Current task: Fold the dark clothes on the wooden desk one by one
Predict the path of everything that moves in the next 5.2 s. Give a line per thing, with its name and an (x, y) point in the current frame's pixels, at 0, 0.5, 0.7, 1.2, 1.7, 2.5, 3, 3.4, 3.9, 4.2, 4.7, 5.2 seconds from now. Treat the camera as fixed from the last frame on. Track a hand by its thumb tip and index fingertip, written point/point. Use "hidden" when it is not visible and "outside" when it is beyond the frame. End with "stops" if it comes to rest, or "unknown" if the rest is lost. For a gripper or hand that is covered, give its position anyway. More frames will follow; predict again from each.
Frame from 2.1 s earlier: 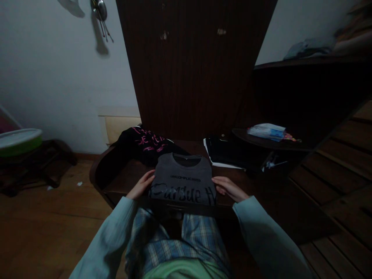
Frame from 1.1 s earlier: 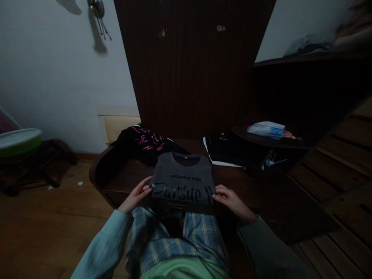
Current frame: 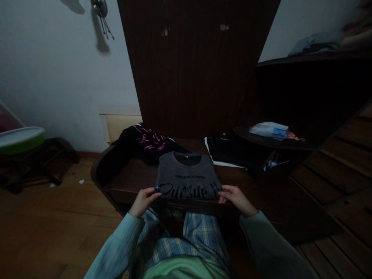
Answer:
gray T-shirt with black lettering: (188, 177) (188, 177) (187, 177) (187, 178) (188, 174) (188, 177) (189, 178) (187, 178) (187, 177) (187, 178) (189, 177) (230, 134)
left hand: (162, 194)/(162, 195) (163, 194)/(160, 194) (157, 193)/(159, 195) (159, 193)/(158, 194) (152, 181)/(150, 183) (154, 187)/(154, 190) (158, 186)/(154, 193) (164, 172)/(161, 175) (165, 173)/(159, 173) (166, 176)/(161, 178) (171, 175)/(166, 159) (210, 137)/(207, 121)
right hand: (217, 193)/(217, 195) (215, 190)/(219, 189) (215, 191)/(217, 190) (215, 191)/(218, 190) (219, 185)/(223, 185) (221, 186)/(223, 192) (218, 183)/(219, 182) (206, 172)/(211, 179) (207, 172)/(211, 177) (208, 171)/(210, 164) (205, 173)/(201, 165) (246, 130)/(245, 125)

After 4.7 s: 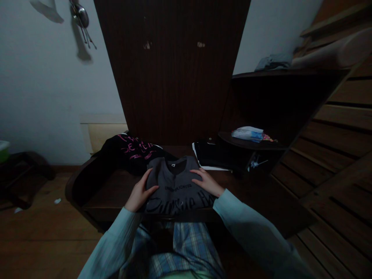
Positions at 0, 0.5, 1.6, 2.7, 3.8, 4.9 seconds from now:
gray T-shirt with black lettering: (177, 185) (212, 140) (215, 153) stops
black T-shirt with pink lettering: (131, 153) (131, 153) (131, 153) (139, 155) (137, 155) (135, 174)
left hand: (158, 185)/(152, 169) (195, 144)/(191, 128) (211, 167)/(211, 159) (131, 166)/(133, 161) (128, 163)/(127, 161) (111, 165)/(118, 162)
right hand: (193, 180)/(188, 172) (228, 135)/(226, 131) (213, 152)/(217, 147) (169, 170)/(169, 167) (175, 159)/(174, 159) (165, 169)/(163, 170)

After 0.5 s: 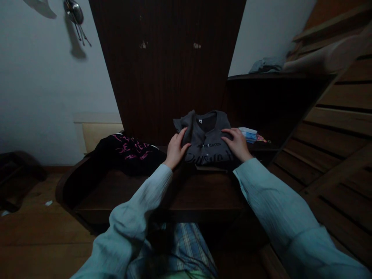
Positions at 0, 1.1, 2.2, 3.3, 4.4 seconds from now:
gray T-shirt with black lettering: (208, 141) (211, 153) stops
black T-shirt with pink lettering: (127, 153) (127, 153) (134, 156) (132, 156) (129, 175)
left hand: (190, 144)/(186, 129) (206, 168)/(206, 159) (126, 167)/(128, 162) (122, 163)/(121, 161) (104, 166)/(112, 163)
right hand: (222, 136)/(221, 132) (208, 153)/(213, 148) (164, 171)/(165, 168) (170, 159)/(169, 160) (161, 169)/(158, 171)

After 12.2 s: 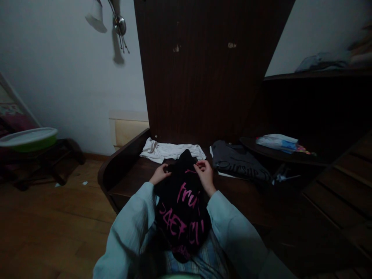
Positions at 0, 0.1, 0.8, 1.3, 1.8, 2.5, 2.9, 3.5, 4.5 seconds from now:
black T-shirt with pink lettering: (183, 205) (182, 204) (180, 202) (190, 192) (184, 190) (187, 190) (195, 196) (188, 196) (189, 197)
left hand: (172, 172)/(170, 167) (172, 174)/(170, 169) (153, 164)/(152, 162) (150, 164)/(146, 162) (150, 165)/(146, 162) (150, 165)/(149, 163) (142, 164)/(140, 164) (155, 172)/(159, 170) (150, 174)/(144, 167)
right hand: (194, 166)/(197, 165) (187, 174)/(189, 174) (192, 193)/(190, 192) (229, 170)/(224, 167) (198, 201)/(194, 196) (205, 196)/(201, 195) (226, 184)/(230, 184) (191, 185)/(190, 167) (219, 167)/(215, 165)

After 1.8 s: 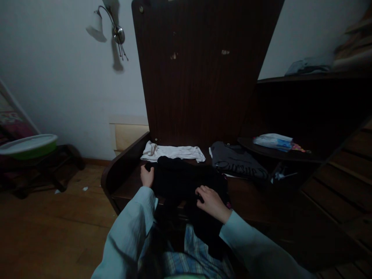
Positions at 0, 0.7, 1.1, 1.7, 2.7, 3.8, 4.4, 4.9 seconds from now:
black T-shirt with pink lettering: (186, 192) (188, 192) (196, 198) (190, 197) (191, 199) (190, 203) (187, 199) (189, 199)
left hand: (151, 168)/(148, 165) (152, 168)/(151, 166) (143, 168)/(142, 168) (157, 176)/(161, 173) (152, 178)/(146, 170) (154, 174)/(156, 168) (144, 163)/(146, 162) (148, 158)/(149, 155)
right hand: (200, 202)/(196, 197) (207, 197)/(203, 196) (226, 184)/(230, 184) (192, 187)/(191, 169) (218, 168)/(215, 166) (217, 181)/(221, 191) (211, 166)/(210, 165) (212, 156)/(215, 155)

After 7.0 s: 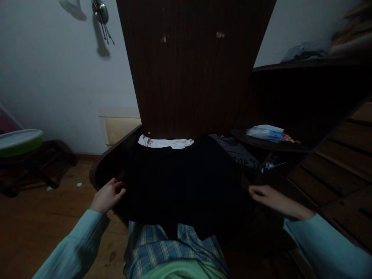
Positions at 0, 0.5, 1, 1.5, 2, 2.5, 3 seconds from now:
black T-shirt with pink lettering: (183, 190) (182, 194) (179, 191) (184, 192) (180, 193) (178, 195) (171, 196)
left hand: (124, 187)/(125, 187) (162, 183)/(160, 173) (159, 184)/(157, 174) (160, 184)/(158, 174) (164, 184)/(159, 174) (170, 199)/(166, 185) (144, 176)/(145, 174)
right hand: (249, 192)/(255, 197) (210, 187)/(210, 185) (211, 178)/(208, 173) (256, 138)/(262, 136) (189, 152)/(186, 151) (165, 158)/(165, 161) (163, 156)/(165, 143)

